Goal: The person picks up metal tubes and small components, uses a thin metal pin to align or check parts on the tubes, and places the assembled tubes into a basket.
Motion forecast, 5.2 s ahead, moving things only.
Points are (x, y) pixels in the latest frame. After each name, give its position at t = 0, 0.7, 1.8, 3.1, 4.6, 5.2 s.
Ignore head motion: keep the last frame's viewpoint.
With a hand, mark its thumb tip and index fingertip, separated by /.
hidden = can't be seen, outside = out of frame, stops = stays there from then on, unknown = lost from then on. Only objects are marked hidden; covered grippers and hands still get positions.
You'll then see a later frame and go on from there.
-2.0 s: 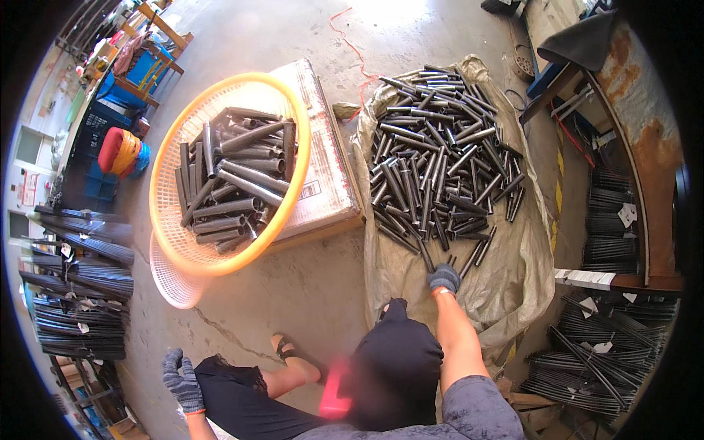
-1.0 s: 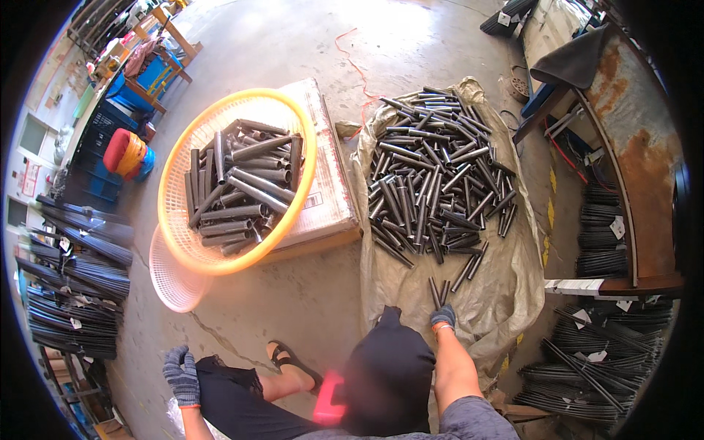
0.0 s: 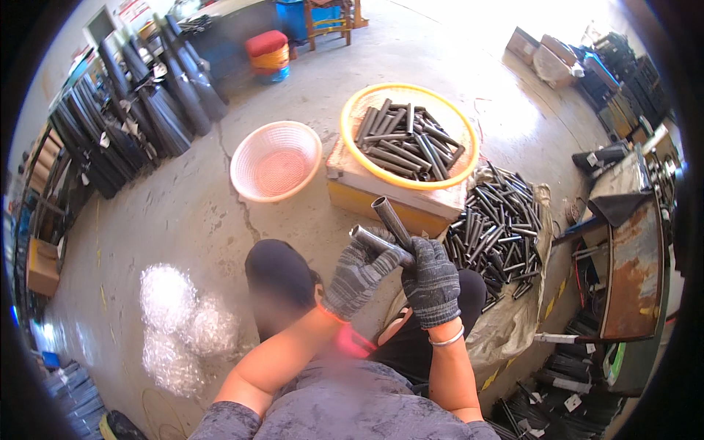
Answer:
pair of dark metal tubes: (389, 238) (380, 297) (372, 280) (378, 289) (363, 280) (372, 287)
thin metal pin tool: hidden hidden hidden (448, 260) (385, 291) hidden
left hand: (395, 257)/(396, 244) (382, 301)/(396, 280) (387, 297)/(380, 271) (383, 305)/(390, 281) (378, 298)/(379, 268) (383, 305)/(378, 284)
right hand: (415, 265)/(416, 242) (406, 301)/(400, 289) (392, 290)/(397, 281) (455, 260)/(464, 254) (390, 297)/(390, 290) (391, 291)/(394, 283)

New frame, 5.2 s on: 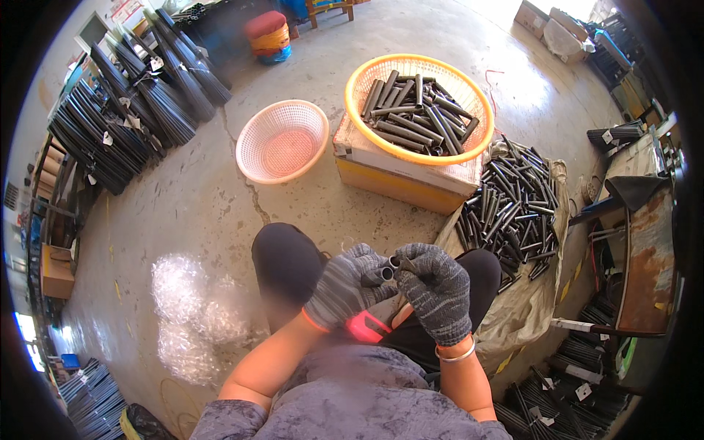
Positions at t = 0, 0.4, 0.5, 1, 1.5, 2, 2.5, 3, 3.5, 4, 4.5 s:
pair of dark metal tubes: (384, 272) (384, 274) (386, 272) (372, 293) (379, 300) (357, 272) (357, 278) (375, 283) (373, 284) (407, 138) (399, 99)
thin metal pin tool: hidden hidden hidden (462, 233) (433, 256) (404, 278) (404, 261) (401, 254) (443, 234) (480, 238) (436, 237)
left hand: (396, 291)/(390, 268) (396, 293)/(395, 261) (396, 293)/(399, 261) (383, 304)/(396, 283) (385, 314)/(401, 301) (372, 290)/(387, 253) (376, 293)/(385, 275) (386, 296)/(394, 285) (388, 298)/(395, 282) (379, 122)/(390, 124) (415, 223)/(417, 208)
right hand: (404, 276)/(407, 268) (413, 267)/(412, 259) (419, 263)/(418, 256) (469, 231)/(475, 229) (398, 325)/(394, 313) (407, 289)/(408, 283) (409, 269)/(410, 266) (406, 261)/(407, 256) (444, 243)/(448, 238) (486, 251)/(489, 244) (483, 258)/(484, 248)

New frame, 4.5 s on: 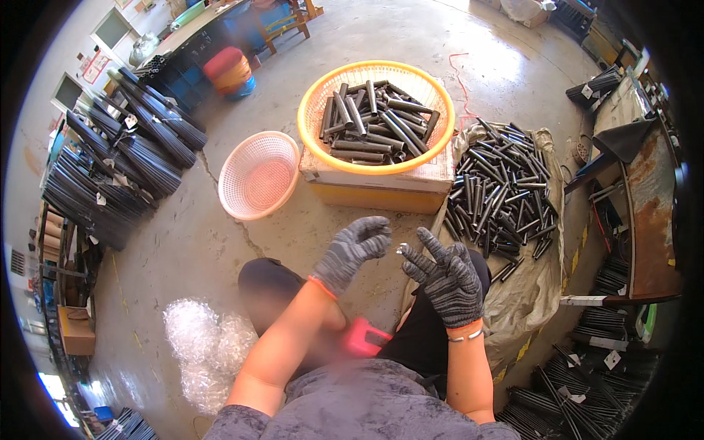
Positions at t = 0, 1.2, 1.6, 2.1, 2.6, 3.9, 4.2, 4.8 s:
pair of dark metal tubes: (507, 271) (503, 276) (492, 288) (521, 277) (361, 257) (335, 304) stops
thin metal pin tool: (401, 250) hidden hidden hidden hidden hidden (357, 309) (391, 264)
left hand: (382, 238)/(384, 221) (334, 273)/(342, 258) (354, 292)/(361, 276) (363, 290)/(365, 275) (386, 285)/(402, 254) (360, 311)/(360, 282) (353, 320)/(363, 292) (350, 325)/(363, 297)
right hand: (456, 262)/(455, 252) (494, 281)/(496, 281) (482, 286)/(482, 290) (504, 288)/(506, 284) (369, 320)/(364, 311) (365, 286)/(360, 284) (366, 285)/(358, 281) (416, 259)/(417, 258)

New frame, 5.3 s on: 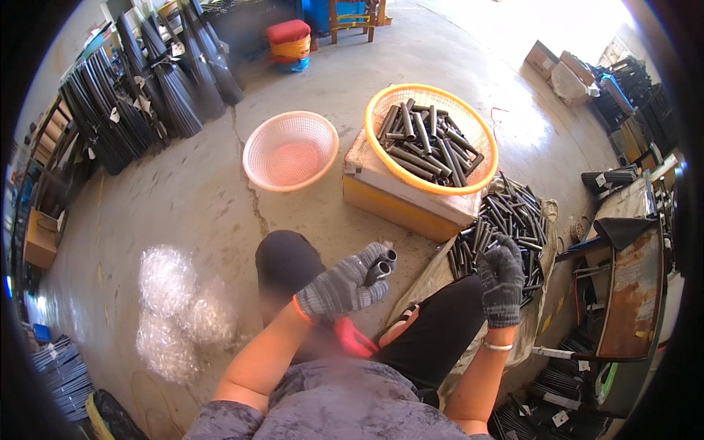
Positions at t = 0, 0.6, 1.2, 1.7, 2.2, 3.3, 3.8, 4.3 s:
pair of dark metal tubes: (378, 269) (387, 258) (376, 285) (377, 283) (361, 271) (357, 283) (438, 138) (448, 153)
thin metal pin tool: (429, 268) (399, 274) hidden hidden (408, 286) hidden hidden (445, 249)
left hand: (384, 284)/(390, 264) (380, 262)/(382, 248) (386, 305)/(393, 295) (379, 295)/(381, 287) (373, 289)/(377, 278) (371, 265)/(375, 261) (418, 123)/(421, 127) (398, 243)/(400, 230)
right hand: (488, 257)/(489, 254) (407, 278)/(412, 273) (462, 253)/(470, 247) (393, 305)/(393, 297) (415, 288)/(415, 290) (430, 272)/(432, 273) (430, 293)/(433, 293) (467, 279)/(464, 269)

